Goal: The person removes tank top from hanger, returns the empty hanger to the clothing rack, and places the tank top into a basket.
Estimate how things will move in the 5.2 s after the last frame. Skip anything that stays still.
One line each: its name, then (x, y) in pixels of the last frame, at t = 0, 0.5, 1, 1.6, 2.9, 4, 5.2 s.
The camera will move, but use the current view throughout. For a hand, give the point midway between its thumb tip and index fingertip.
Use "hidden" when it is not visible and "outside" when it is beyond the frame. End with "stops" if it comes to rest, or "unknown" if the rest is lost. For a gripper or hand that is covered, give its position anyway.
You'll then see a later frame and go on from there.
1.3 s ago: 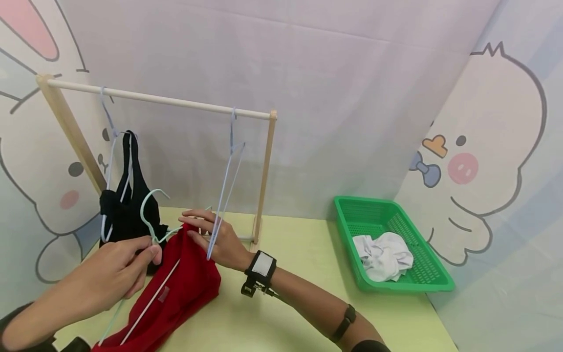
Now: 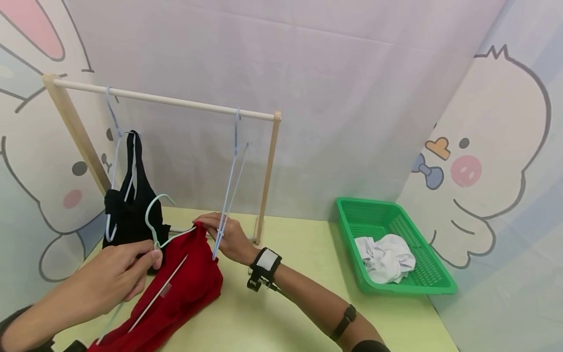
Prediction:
mint green hanger: (162, 268) (160, 270) (159, 271) (158, 270) (156, 269) (157, 265) (164, 250)
left hand: (164, 264) (161, 266) (157, 270) (155, 271) (153, 271) (158, 268) (163, 254)
right hand: (203, 224) (206, 222) (211, 221) (217, 222) (218, 228) (218, 238) (213, 248)

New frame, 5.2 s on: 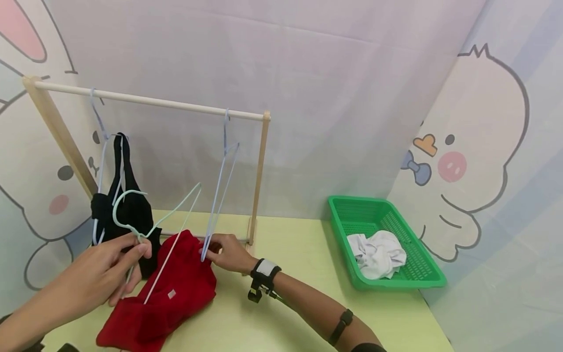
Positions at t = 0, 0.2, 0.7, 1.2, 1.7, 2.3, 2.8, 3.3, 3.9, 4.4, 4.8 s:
mint green hanger: (154, 253) (153, 251) (155, 239) (156, 229) (156, 220) (156, 207) (148, 195) (148, 188) (149, 176) (155, 167) (160, 160)
left hand: (154, 257) (155, 255) (160, 241) (159, 227) (161, 216) (161, 202) (152, 183) (155, 173) (159, 158) (165, 151) (170, 145)
right hand: (205, 250) (201, 254) (198, 262) (197, 266) (196, 270) (197, 272) (197, 274) (191, 279) (183, 276) (179, 285) (178, 292)

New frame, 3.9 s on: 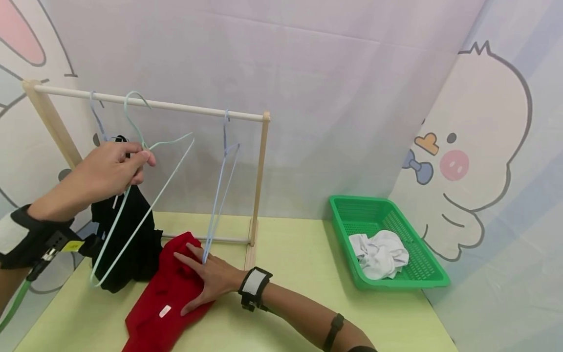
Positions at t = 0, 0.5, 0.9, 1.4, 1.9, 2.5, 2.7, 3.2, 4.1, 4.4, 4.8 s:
red tank top: (171, 296) (169, 297) (169, 298) (169, 299) (168, 298) (167, 298) (168, 299) (178, 300) (199, 299) (217, 291) (250, 274)
mint green hanger: (150, 178) (155, 169) (160, 162) (164, 165) (167, 169) stops
left hand: (159, 160) (165, 153) (170, 147) (174, 150) (178, 155) stops
right hand: (184, 278) (181, 287) (179, 294) (180, 297) (180, 297) (181, 297) (181, 296) (190, 292) (214, 283) (235, 276) (266, 259)

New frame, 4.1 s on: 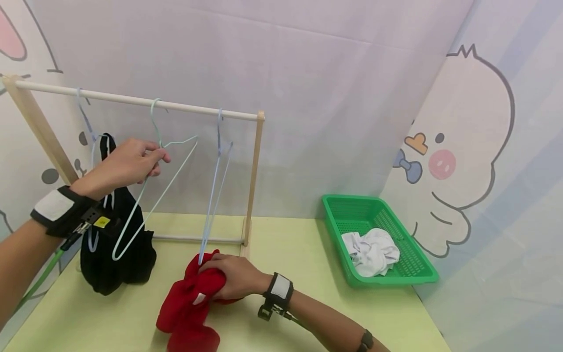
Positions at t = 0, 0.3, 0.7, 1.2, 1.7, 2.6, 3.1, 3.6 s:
red tank top: (192, 301) (211, 292) (244, 274) (287, 248) (340, 222) (364, 223) (358, 235) hidden
right hand: (208, 285) (229, 276) (260, 259) (303, 236) (355, 211) (380, 213) (366, 236) unknown

